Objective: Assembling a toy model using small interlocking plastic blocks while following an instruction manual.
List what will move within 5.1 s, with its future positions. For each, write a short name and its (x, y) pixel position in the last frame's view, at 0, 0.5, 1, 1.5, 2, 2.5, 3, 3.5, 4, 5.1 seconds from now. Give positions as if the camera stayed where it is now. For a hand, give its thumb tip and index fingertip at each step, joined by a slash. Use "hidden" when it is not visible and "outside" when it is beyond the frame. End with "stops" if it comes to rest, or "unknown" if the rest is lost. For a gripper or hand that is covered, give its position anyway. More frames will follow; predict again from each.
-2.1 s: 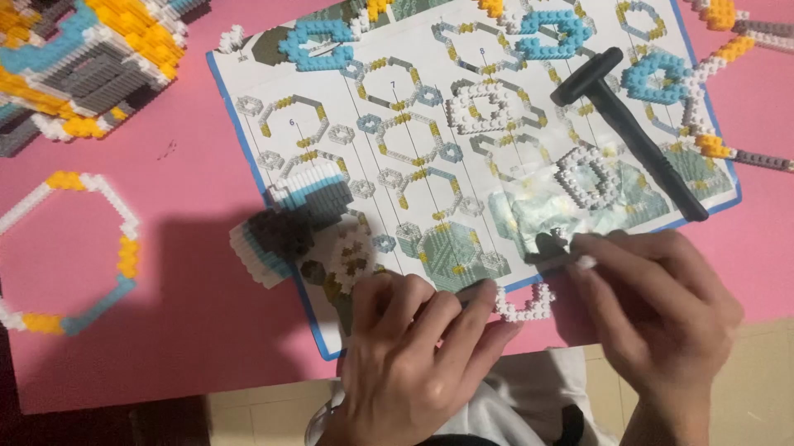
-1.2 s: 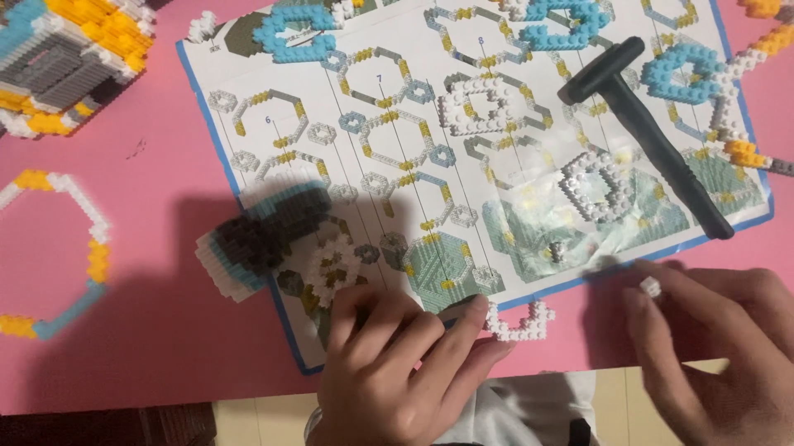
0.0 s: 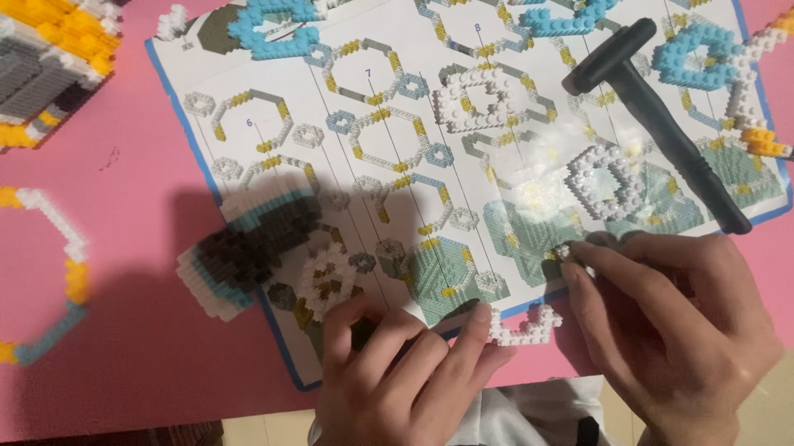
white U-shaped block assembly: (525, 330) (522, 330) (521, 331) (518, 335) (528, 343) (510, 343) (505, 337) (504, 334) (506, 333) (504, 340)
long white brick strip: (588, 271) hidden hidden hidden (645, 276) stops
left hand: (504, 342)/(486, 312) (498, 351)/(485, 317) (503, 366)/(483, 310) (516, 347)/(483, 305) (507, 356)/(491, 320) (466, 340)/(466, 305) (475, 334)/(463, 305) (477, 325)/(462, 305) (494, 340)/(461, 302) (516, 358)/(474, 309)
right hand: (576, 274)/(593, 254) (574, 285)/(593, 257) (597, 283)/(602, 254) (622, 320)/(618, 285) (535, 390)/(564, 330) (509, 389)/(541, 329) (506, 380)/(538, 323) (507, 376)/(535, 319) (596, 308)/(617, 279) (533, 376)/(540, 328)

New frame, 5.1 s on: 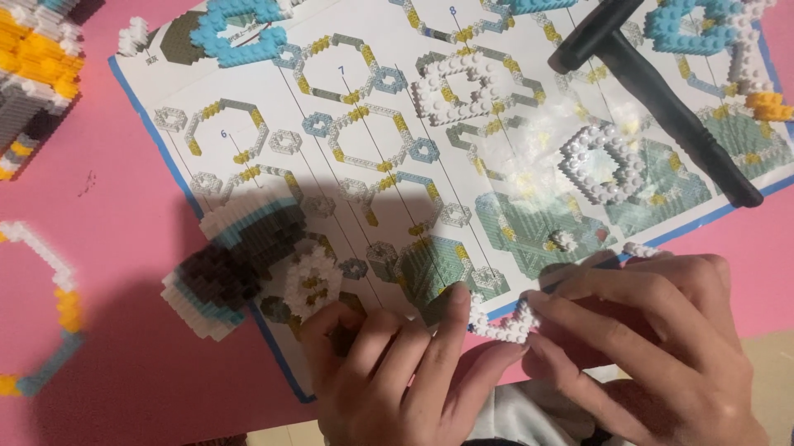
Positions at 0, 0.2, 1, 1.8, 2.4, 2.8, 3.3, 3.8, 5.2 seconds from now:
white U-shaped block assembly: (501, 325) (503, 325) (496, 341) (507, 368) (511, 360) (500, 366) (530, 374) (533, 369) (529, 366)
left hand: (515, 342)/(467, 295) (516, 348)/(468, 296) (498, 354)/(484, 383) (512, 397)/(511, 408) (500, 378)/(492, 395) (500, 384)/(495, 399) (502, 383)/(494, 396) (504, 384)/(497, 400) (505, 376)/(497, 392)
right hand: (534, 359)/(537, 309) (539, 361)/(543, 322) (524, 378)/(541, 353) (529, 378)/(541, 361) (539, 395)/(548, 377) (512, 370)/(517, 346) (560, 388)/(579, 385) (554, 392)/(585, 395) (547, 396)/(564, 374)

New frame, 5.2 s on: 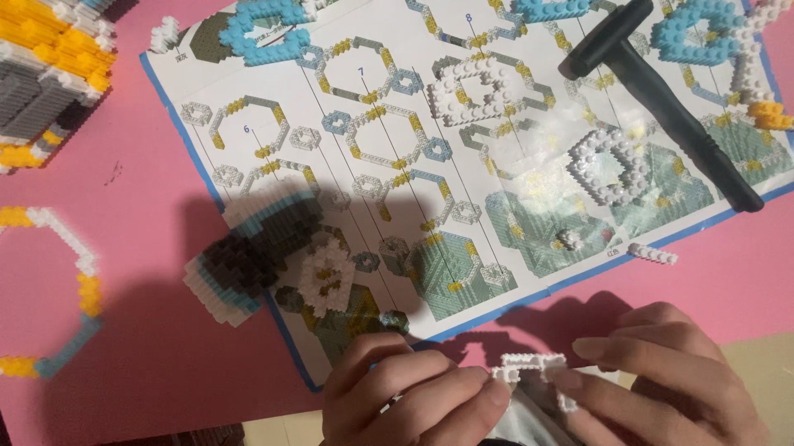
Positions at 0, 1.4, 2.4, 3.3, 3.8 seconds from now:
white U-shaped block assembly: (533, 370) (505, 310) (455, 258) (456, 246) (472, 258)
tiny white brick: (569, 238) (569, 238) hidden hidden (492, 269)
left hand: (510, 379)/(502, 394) (480, 321)/(462, 303) (430, 334)/(450, 269) (459, 286)/(442, 245) (468, 301)/(456, 265)
right hand: (551, 403)/(568, 381) (567, 341)/(590, 307) (513, 304)/(526, 279) (517, 294)/(507, 253) (518, 292)/(500, 256)

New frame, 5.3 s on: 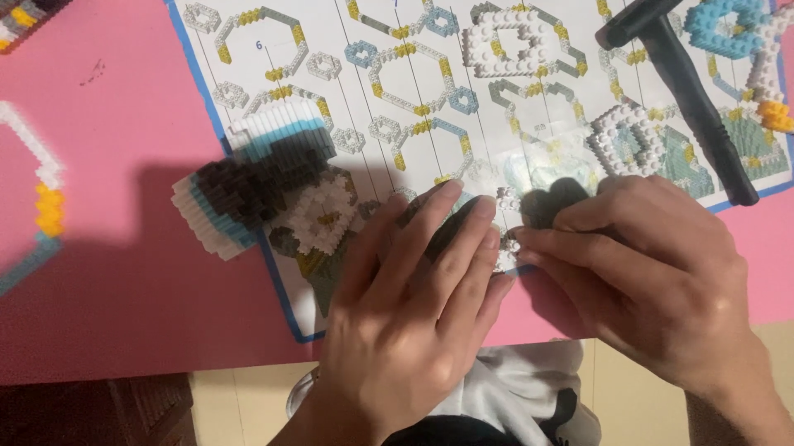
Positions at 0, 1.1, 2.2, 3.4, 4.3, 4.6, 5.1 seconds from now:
white U-shaped block assembly: (506, 232) (514, 254) (548, 282) (517, 272) (517, 269) (523, 283) (527, 300)
long white brick strip: hidden hidden (568, 255) (522, 254) (521, 254) (530, 271) (536, 287)
left hand: (501, 268)/(493, 232) (507, 293)/(522, 247) (514, 294)/(511, 259) (521, 292)/(512, 265) (522, 294)/(507, 268) (528, 304)/(513, 286) (545, 322)/(521, 301)
right hand: (529, 269)/(538, 244) (503, 293)/(534, 233) (583, 281)/(599, 258) (532, 286)/(536, 251) (527, 288)/(536, 252) (531, 302)/(544, 270) (536, 318)/(547, 292)

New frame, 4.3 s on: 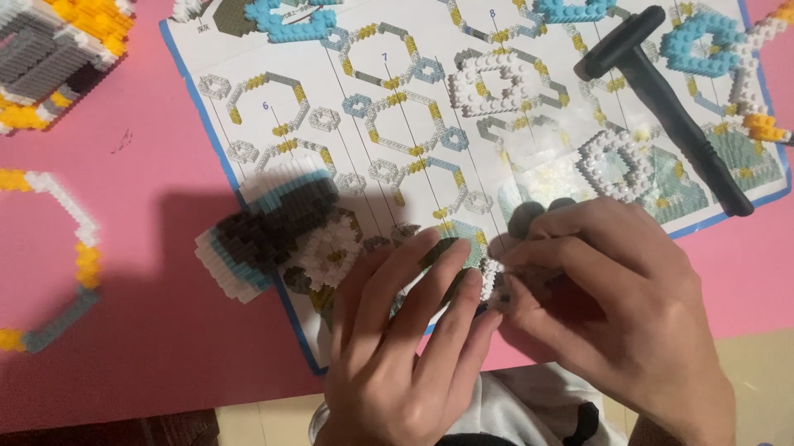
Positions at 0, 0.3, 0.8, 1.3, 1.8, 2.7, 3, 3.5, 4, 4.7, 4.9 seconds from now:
white U-shaped block assembly: (488, 280) (498, 292) (504, 305) (505, 303) (507, 304) (509, 305) (510, 305) (537, 314) (519, 308) stops
long white brick strip: (495, 265) (506, 280) (515, 295) (515, 294) (519, 296) (522, 298) (532, 293) (601, 317) (543, 307) (531, 306) (532, 306)
left hand: (496, 303)/(477, 280) (505, 312)/(486, 296) (522, 328)/(496, 310) (520, 329)/(495, 309) (521, 329)/(498, 310) (523, 329)/(498, 307) (521, 332)/(500, 310) (521, 332)/(498, 308) (525, 328)/(499, 306) (522, 325)/(499, 306) (520, 324)/(499, 306)
right hand: (503, 296)/(509, 262) (509, 310)/(519, 278) (517, 324)/(526, 299) (513, 322)/(520, 289) (515, 321)/(521, 293) (517, 322)/(523, 292) (530, 321)/(534, 285) (600, 343)/(610, 312) (544, 332)/(553, 306) (523, 330)/(540, 307) (524, 328)/(538, 305)

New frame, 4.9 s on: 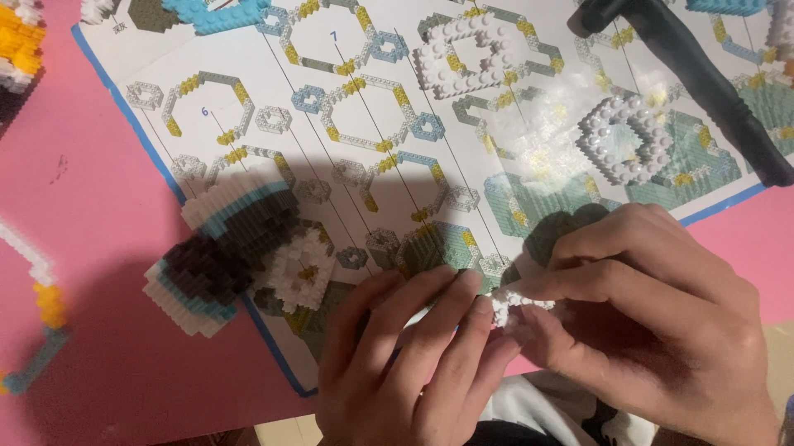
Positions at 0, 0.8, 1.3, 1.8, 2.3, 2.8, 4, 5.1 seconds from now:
white U-shaped block assembly: (509, 315) (530, 318) (535, 319) (531, 326) stops
long white brick strip: (531, 301) (656, 307) (691, 254) (624, 283) (558, 386) (561, 418) (536, 440) (551, 389)
left hand: (517, 322)/(491, 305) (514, 325)/(486, 306) (518, 324)/(492, 304) (525, 339)/(491, 307) (571, 413)/(553, 384) (536, 438)/(545, 443) (534, 411)/(504, 435) (534, 387)/(523, 380)
right hand: (522, 325)/(537, 300) (656, 327)/(660, 289) (735, 260)/(723, 230) (617, 310)/(678, 258) (556, 393)/(569, 365) (569, 417)/(670, 406) outside/(553, 429) (554, 432)/(563, 402)

